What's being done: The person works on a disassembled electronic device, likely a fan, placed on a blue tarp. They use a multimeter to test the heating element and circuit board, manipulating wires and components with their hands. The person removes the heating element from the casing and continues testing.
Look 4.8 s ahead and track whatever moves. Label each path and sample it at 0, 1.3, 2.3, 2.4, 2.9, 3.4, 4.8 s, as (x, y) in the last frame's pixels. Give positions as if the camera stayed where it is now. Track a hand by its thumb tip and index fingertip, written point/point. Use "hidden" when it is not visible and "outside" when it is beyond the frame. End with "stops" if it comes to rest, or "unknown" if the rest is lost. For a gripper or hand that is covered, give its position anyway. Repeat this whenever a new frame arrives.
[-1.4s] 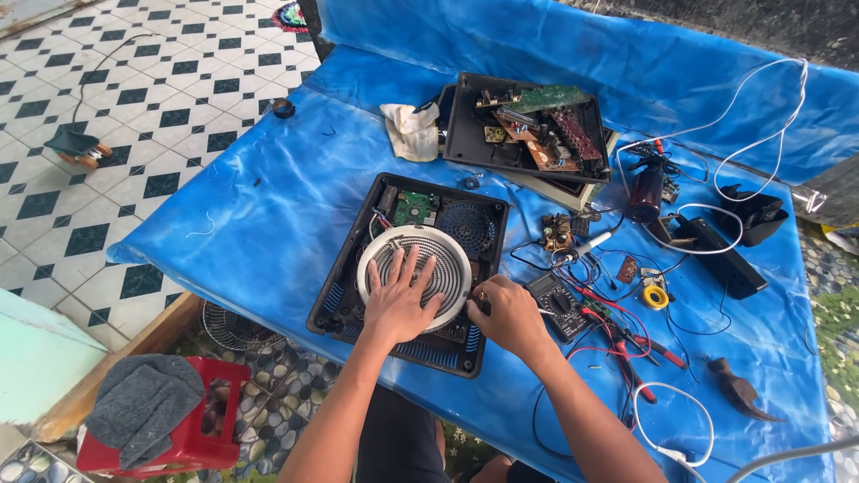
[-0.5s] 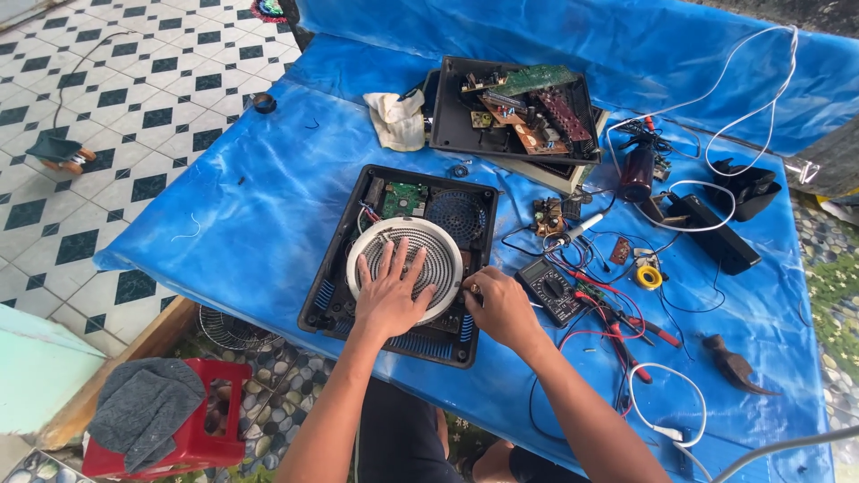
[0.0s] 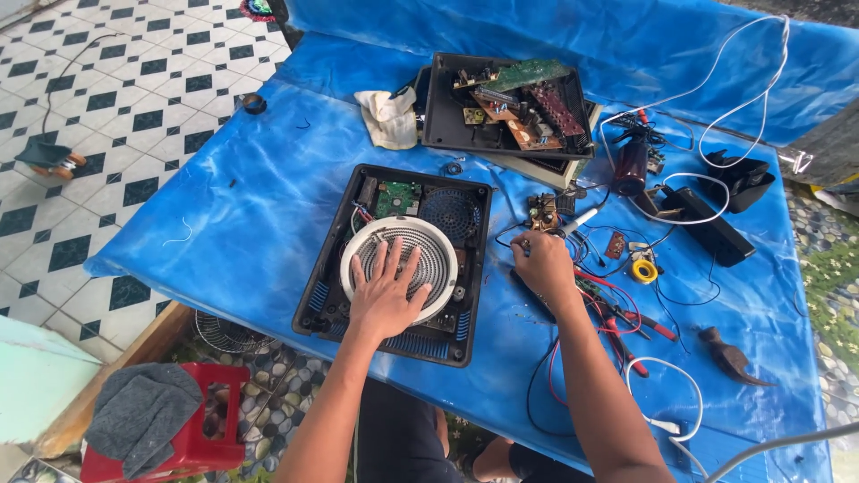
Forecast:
small screwdriver: (523, 247) hidden (505, 194) (505, 194) (472, 204) (448, 224) (419, 240)
left hand: (429, 285)/(418, 250) (330, 254)/(300, 237) (278, 281)/(282, 288) (278, 278)/(282, 288) (279, 279)/(284, 286) (280, 280)/(284, 286) (278, 282)/(281, 279)
right hand: (513, 247)/(510, 245) (488, 260)/(483, 257) (477, 237)/(474, 237) (477, 226)/(475, 226) (469, 210)/(470, 206) (431, 225)/(434, 225) (406, 246)/(413, 256)

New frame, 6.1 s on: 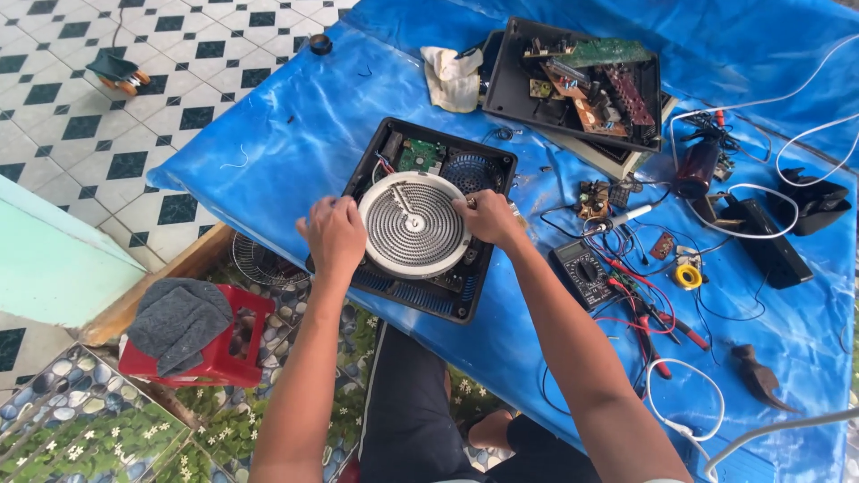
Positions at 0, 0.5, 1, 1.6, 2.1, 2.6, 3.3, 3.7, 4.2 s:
small screwdriver: (471, 203) (470, 201) (469, 202) (470, 201) (472, 204) (472, 207) hidden hidden (366, 257)
left hand: (351, 204)/(351, 203) (362, 194)/(365, 222) (362, 195)/(365, 222) (363, 193)/(361, 217) (364, 186)/(365, 215) (359, 175)/(357, 196) (331, 193)/(334, 192) (329, 217)/(331, 210) (329, 218)/(327, 207)
right hand: (453, 207)/(460, 222) (454, 205)/(458, 218) (452, 206)/(462, 224) (448, 203)/(462, 221) (451, 203)/(461, 221) (454, 202)/(463, 226) (438, 206)/(458, 184) (368, 271)/(380, 240) (360, 262)/(373, 245)

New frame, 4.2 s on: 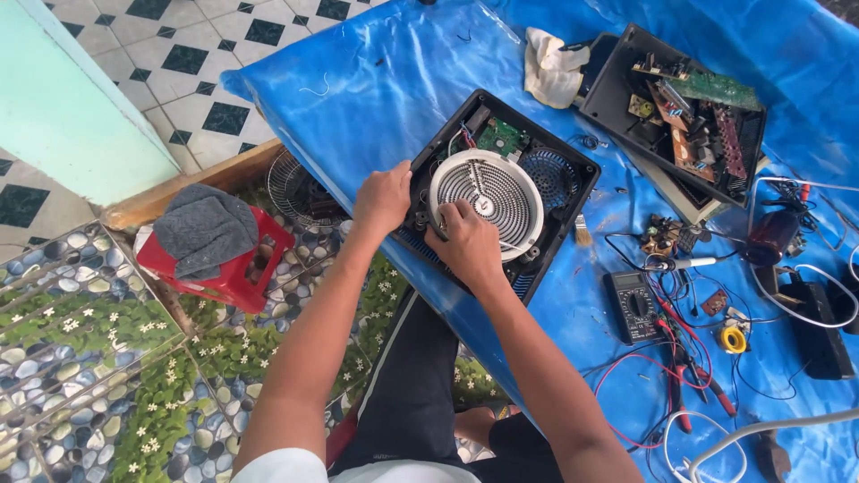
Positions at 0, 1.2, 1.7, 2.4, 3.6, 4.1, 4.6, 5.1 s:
small screwdriver: (442, 225) (441, 222) (450, 223) (444, 223) hidden (639, 169) (575, 163) (528, 158)
right hand: (425, 228)/(443, 215) (428, 231)/(444, 213) (433, 228)/(449, 214) (432, 231)/(439, 204) (414, 233)/(417, 223) (621, 141)/(612, 139) (637, 185)/(659, 179) (513, 162)/(525, 158)

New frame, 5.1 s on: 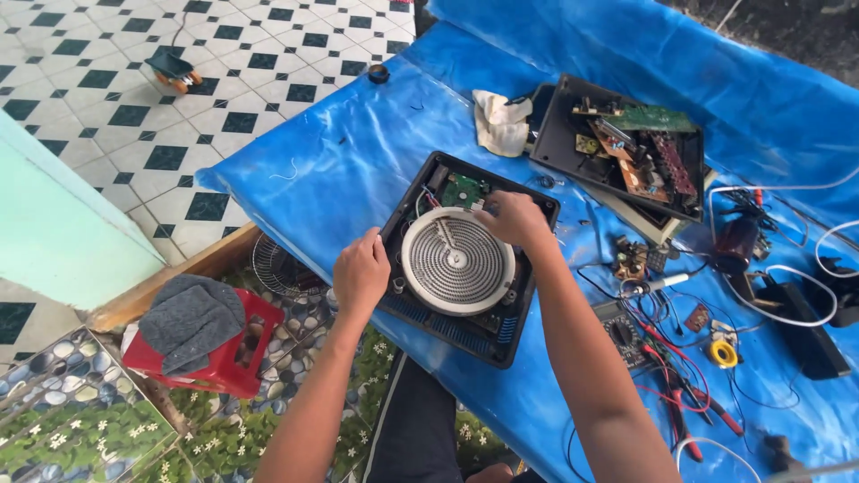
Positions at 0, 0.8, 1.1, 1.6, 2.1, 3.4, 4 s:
small screwdriver: (489, 208) (510, 234) (508, 228) (506, 227) (516, 245) (523, 294) (522, 292)
left hand: (376, 238)/(378, 232) (406, 223)/(408, 262) (401, 232)/(403, 263) (398, 235)/(397, 266) (402, 239)/(399, 269) stops
right hand: (475, 214)/(487, 208) (489, 227)/(502, 253) (489, 220)/(508, 249) (489, 226)/(498, 248) (494, 241)/(497, 247) (511, 295)/(516, 283) (514, 295)/(520, 286)

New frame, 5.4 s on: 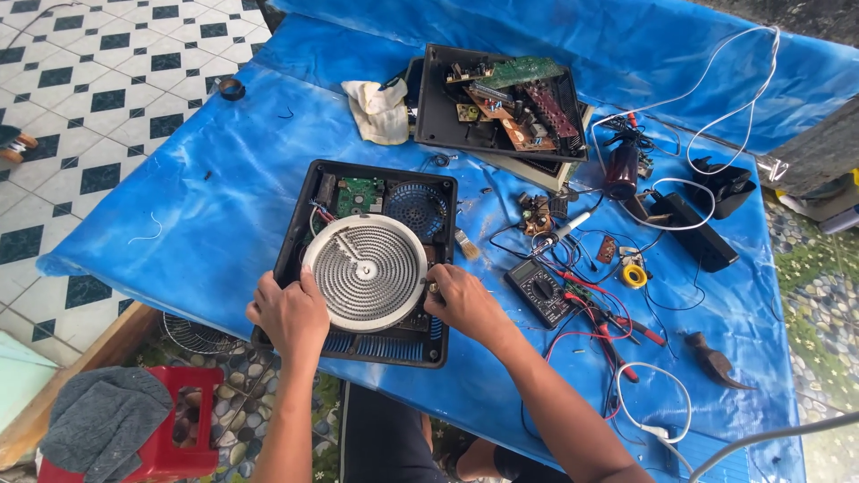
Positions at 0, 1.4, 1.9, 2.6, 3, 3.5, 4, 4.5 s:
round white heating element: (365, 271) (367, 269) (367, 270) (366, 273) (365, 269) (364, 268) (363, 266) (455, 306)
small screwdriver: (434, 288) (431, 283) (453, 272) (473, 222) (419, 239) (421, 241) (430, 244) (495, 231)
left hand: (301, 270)/(306, 295) (302, 266)/(309, 292) (301, 269)/(308, 296) (302, 273)/(311, 303) (302, 269)/(311, 300) (301, 267)/(310, 297) (302, 256)/(306, 278) (392, 302)/(403, 311)
right hand: (428, 295)/(431, 282) (432, 294)/(434, 281) (442, 275)/(446, 262) (442, 221)/(450, 212) (404, 239)/(412, 232) (403, 234)/(409, 228) (409, 232)/(410, 229) (457, 224)/(463, 215)

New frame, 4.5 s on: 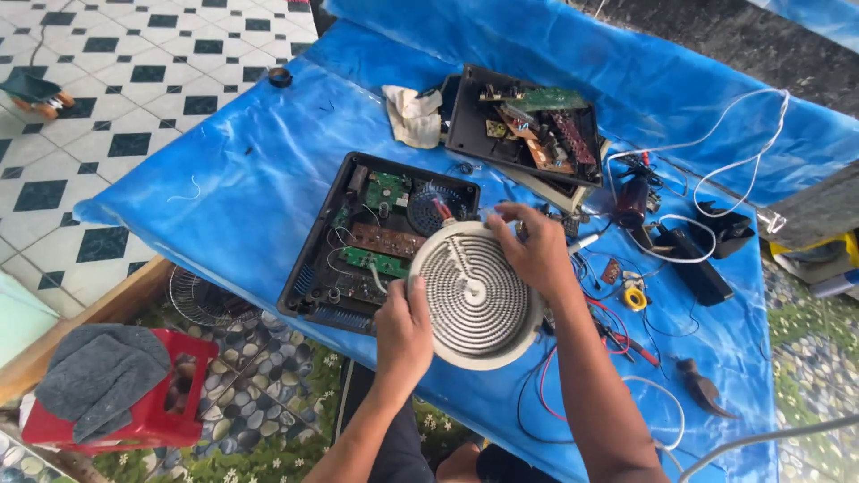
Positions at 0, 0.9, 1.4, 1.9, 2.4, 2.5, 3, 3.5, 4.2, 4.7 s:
round white heating element: (474, 294) (496, 322) (508, 312) (505, 311) (498, 313) (496, 312) (475, 320) (473, 320) (495, 327) (590, 301)
small screwdriver: (519, 229) (557, 248) (581, 256) (576, 255) (546, 250) (546, 251) (567, 240) (561, 206) (541, 259) (692, 298)
left hand: (418, 281)/(423, 294) (476, 326)/(457, 308) (496, 325)/(472, 308) (490, 324)/(465, 307) (482, 323)/(458, 305) (480, 323)/(457, 306) (450, 322)/(429, 308) (447, 323)/(428, 312) (462, 337)/(442, 313) (463, 331)/(461, 311)
right hand: (487, 219)/(491, 213) (517, 254)/(515, 252) (536, 253)/(534, 250) (534, 252)/(533, 252) (531, 251)/(530, 253) (529, 251)/(529, 251) (538, 246)/(538, 244) (542, 208)/(546, 208) (529, 269)/(507, 259) (643, 284)/(648, 266)

